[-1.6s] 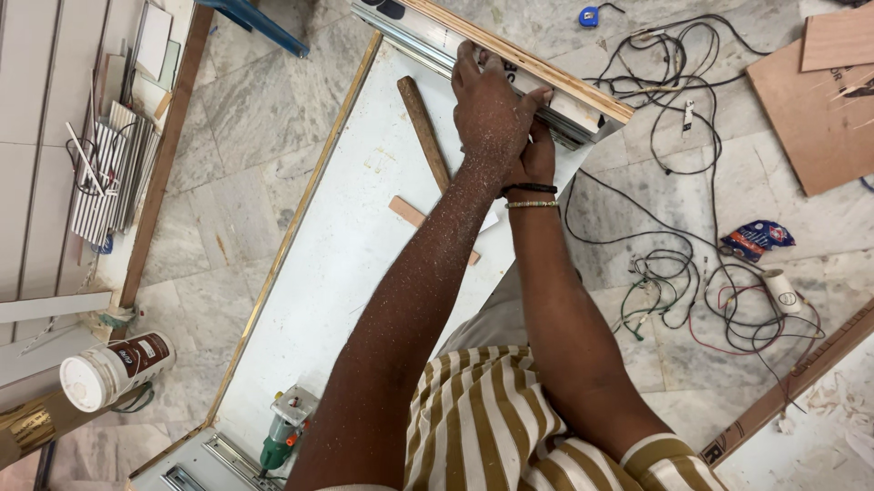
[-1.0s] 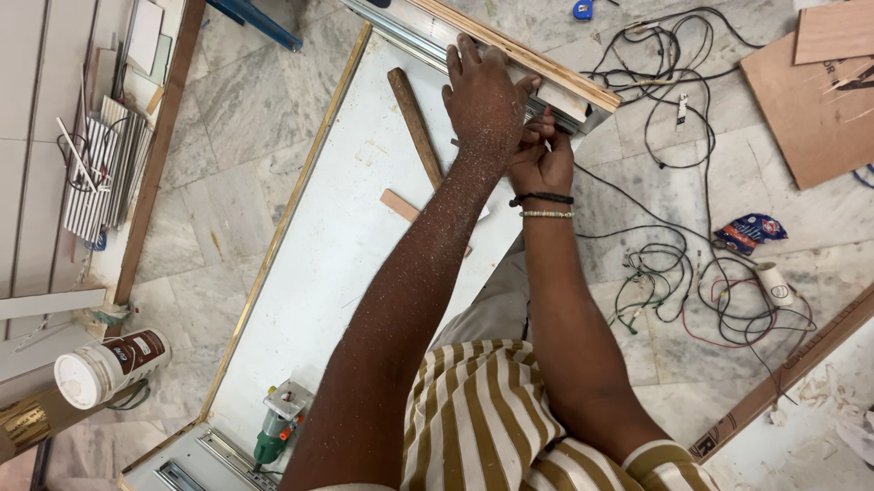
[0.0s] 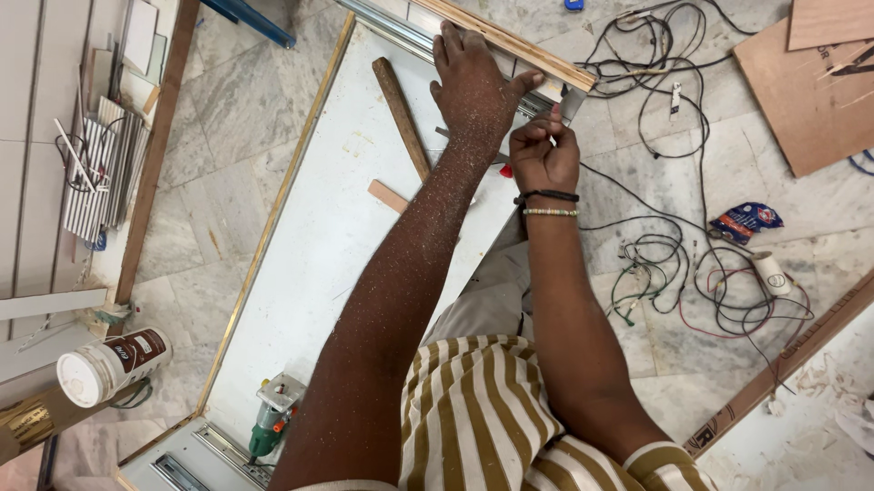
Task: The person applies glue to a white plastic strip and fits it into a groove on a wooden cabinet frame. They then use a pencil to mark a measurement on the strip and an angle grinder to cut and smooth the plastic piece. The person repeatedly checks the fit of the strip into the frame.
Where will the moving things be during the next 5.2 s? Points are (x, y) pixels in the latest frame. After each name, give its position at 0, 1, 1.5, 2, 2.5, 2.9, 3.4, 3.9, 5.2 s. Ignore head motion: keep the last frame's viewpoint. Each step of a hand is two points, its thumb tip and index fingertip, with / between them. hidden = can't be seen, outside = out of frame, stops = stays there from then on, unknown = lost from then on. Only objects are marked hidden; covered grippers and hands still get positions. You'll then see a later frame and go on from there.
white plastic strip with printed backing: (457, 34) (467, 38) (302, 158) (509, 298) (467, 226) (436, 310) outside outside outside
red pencil: (554, 120) (784, 286) (755, 228) (530, 254) (493, 224) (427, 283) outside outside hidden
left hand: (543, 80)/(469, 40) (535, 70)/(524, 85) (440, 198)/(434, 196) (428, 288)/(416, 283) (499, 413)/(504, 412) outside outside outside outside
right hand: (553, 117)/(557, 116) (800, 282)/(793, 281) (739, 233)/(716, 229) (540, 302)/(528, 277) (498, 258)/(496, 252) (439, 309)/(441, 304) outside outside outside

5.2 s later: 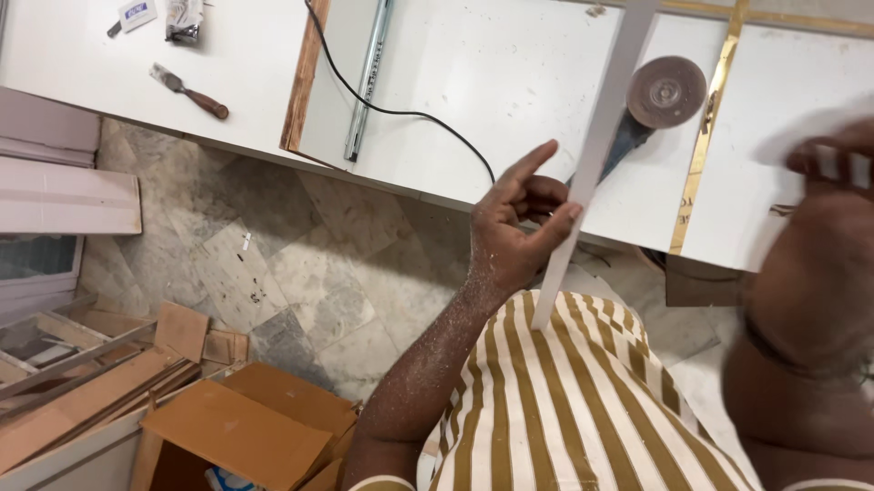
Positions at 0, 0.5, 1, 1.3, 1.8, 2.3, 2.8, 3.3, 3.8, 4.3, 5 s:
white plastic strip with printed backing: (601, 136) (872, 253) outside outside (863, 248) (598, 116) (541, 77) (591, 38) (611, 22) (670, 23) (697, 34)
blue angle grinder with sanding disc: (639, 125) (639, 125) (639, 125) (639, 125) (639, 125) (639, 125) (709, 130) (822, 162) outside outside outside
left hand: (574, 207)/(552, 142) (656, 311)/(714, 198) (689, 344)/(815, 219) (685, 343)/(814, 216) (679, 274)/(734, 178) (590, 142)/(586, 136) (540, 126)/(536, 124) (567, 92)/(568, 89) (587, 70)/(589, 64) (618, 77)/(612, 74) (642, 82)/(639, 78)
right hand: (737, 173)/(725, 129) (726, 216)/(696, 196) (751, 261)/(782, 220) (742, 259)/(777, 217) (794, 170)/(753, 158) (653, 209)/(653, 214) (657, 167)/(664, 164) (714, 243)/(701, 210) (732, 228)/(690, 180) (705, 203)/(649, 167) (687, 198)/(637, 163)

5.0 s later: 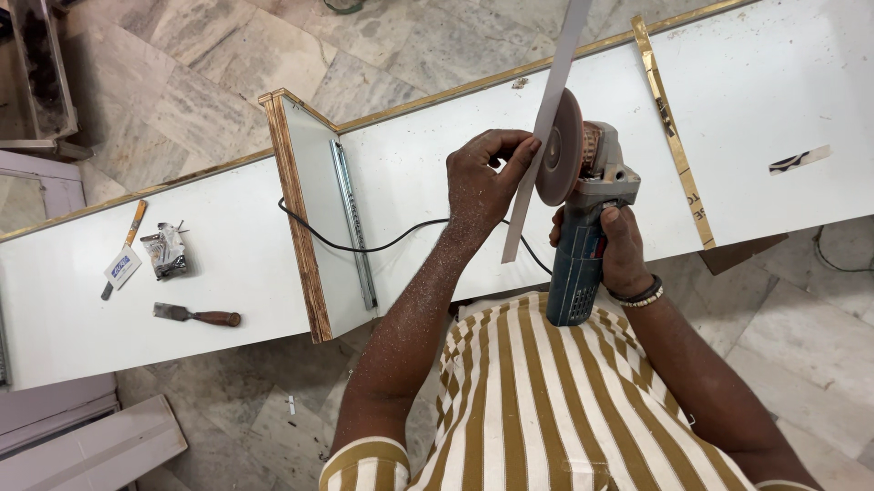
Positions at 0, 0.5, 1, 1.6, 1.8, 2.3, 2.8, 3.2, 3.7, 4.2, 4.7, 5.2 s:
white plastic strip with printed backing: (552, 98) (543, 90) (532, 81) (499, 94) (490, 149) (490, 107) (523, 85) (520, 79) (514, 72) (507, 68) (475, 157) (455, 96)
blue angle grinder with sanding disc: (587, 211) (586, 217) (580, 220) (592, 225) (596, 215) (549, 241) (560, 238) (569, 235) (573, 235) (571, 239) (564, 225) (530, 255)
left hand: (533, 144)/(531, 141) (528, 133)/(526, 130) (523, 118)/(518, 116) (494, 128)/(491, 128) (490, 200)/(487, 198) (492, 180)/(488, 177) (509, 157)/(507, 152) (508, 152)/(506, 147) (504, 144)/(502, 138) (500, 129)/(497, 124) (497, 254)/(495, 251) (474, 191)/(469, 186)
right hand: (613, 211)/(567, 196) (605, 215)/(560, 204) (598, 218)/(555, 209) (611, 217)/(568, 205) (638, 213)/(590, 200) (619, 218)/(571, 207) (601, 219)/(560, 210) (595, 221)/(557, 215) (591, 222)/(554, 216) (585, 221)/(553, 218) (624, 207)/(581, 200) (605, 218)/(562, 214)

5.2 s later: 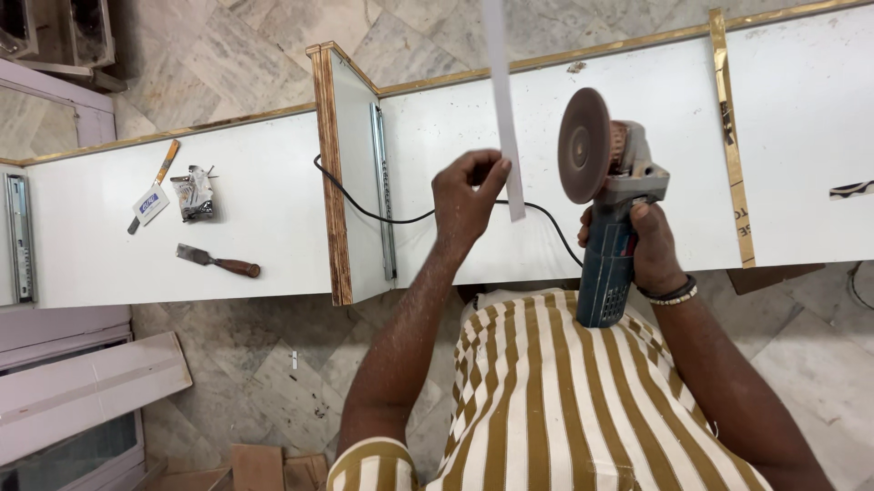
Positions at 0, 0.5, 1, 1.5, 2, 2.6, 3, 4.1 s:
white plastic strip with printed backing: (498, 61) (553, 40) (546, 34) (530, 27) (517, 25) (526, 38) (542, 42) (519, 36)
blue angle grinder with sanding disc: (613, 210) (602, 209) (596, 210) (588, 212) (583, 213) (597, 211) (594, 211) (580, 216)
left hand: (506, 165)/(501, 160) (531, 136)/(529, 129) (528, 119)/(527, 113) (520, 97)/(517, 94) (511, 83)/(507, 77) (515, 108)/(512, 103) (526, 119)/(522, 111) (511, 87)/(506, 81)
right hand: (644, 206)/(595, 199) (622, 209)/(583, 204) (614, 207)/(579, 203) (607, 209)/(574, 205) (605, 211)/(573, 201) (620, 209)/(579, 203) (615, 210)/(575, 203) (599, 212)/(567, 207)

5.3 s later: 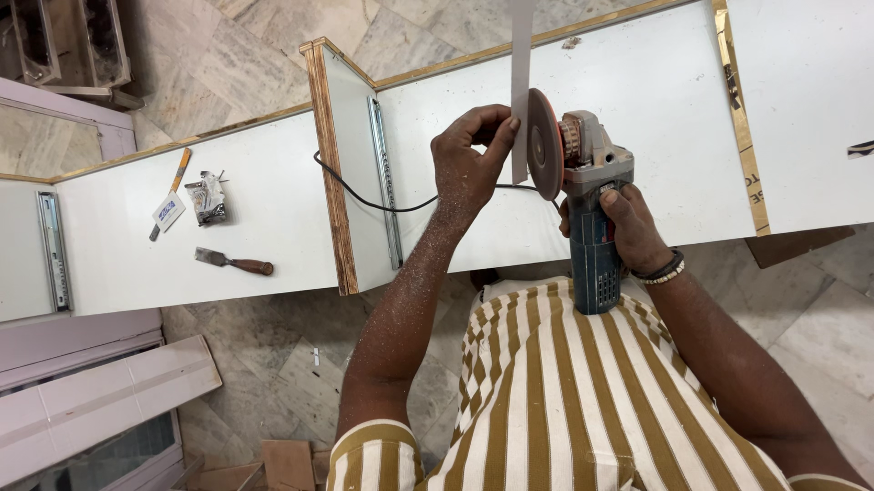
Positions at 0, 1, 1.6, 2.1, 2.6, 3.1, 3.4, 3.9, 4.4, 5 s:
white plastic strip with printed backing: (522, 34) (487, 19) (474, 15) (483, 20) (499, 43) (512, 43) (514, 38) (531, 49) (523, 40) (455, 79)
blue angle grinder with sanding disc: (589, 200) (577, 202) (574, 205) (575, 204) (589, 198) (584, 200) (581, 202) (599, 194) (585, 200) (618, 182)
left hand: (513, 121)/(510, 117) (489, 70)/(484, 63) (476, 61)/(472, 54) (485, 71)/(481, 67) (503, 133)/(499, 127) (511, 136)/(508, 130) (512, 129)/(509, 123) (518, 149)/(515, 142) (518, 134)/(516, 128) (485, 188)/(493, 181)
right hand: (607, 193)/(571, 190) (596, 199)/(564, 194) (594, 201)/(561, 196) (594, 202)/(561, 196) (606, 192)/(570, 189) (600, 196)/(569, 190) (600, 196)/(570, 189) (618, 191)/(578, 186) (601, 197)/(569, 188) (621, 180)/(589, 180)

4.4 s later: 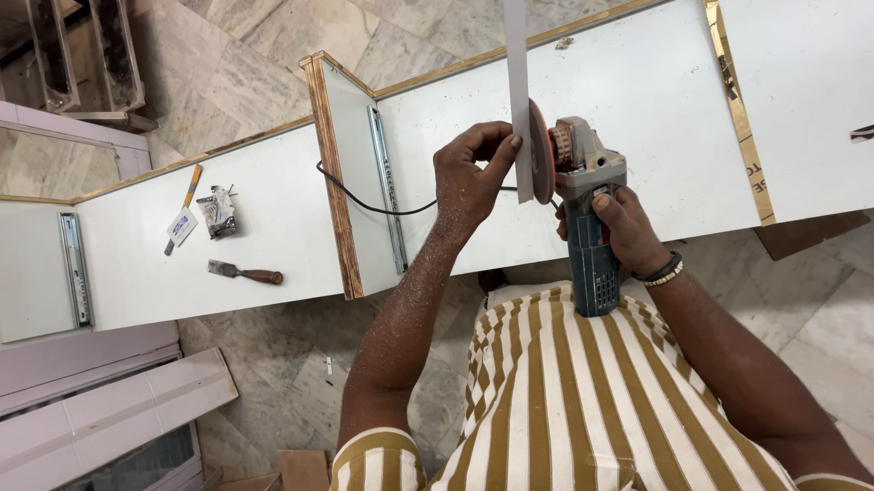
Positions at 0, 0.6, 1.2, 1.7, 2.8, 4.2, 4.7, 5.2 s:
white plastic strip with printed backing: (516, 48) (451, 89) (560, 187) (562, 151) (535, 144) outside outside outside
blue angle grinder with sanding disc: (582, 203) (616, 184) (673, 145) (662, 139) (634, 136) outside hidden hidden
left hand: (515, 140)/(513, 133) (484, 194)/(493, 187) (619, 243)/(578, 228) (625, 227)/(590, 213) (526, 220)/(544, 224) outside outside outside
right hand: (601, 199)/(570, 191) (621, 181)/(590, 182) (637, 167)/(611, 167) (612, 181)/(611, 196) (609, 161)/(622, 183) outside outside outside

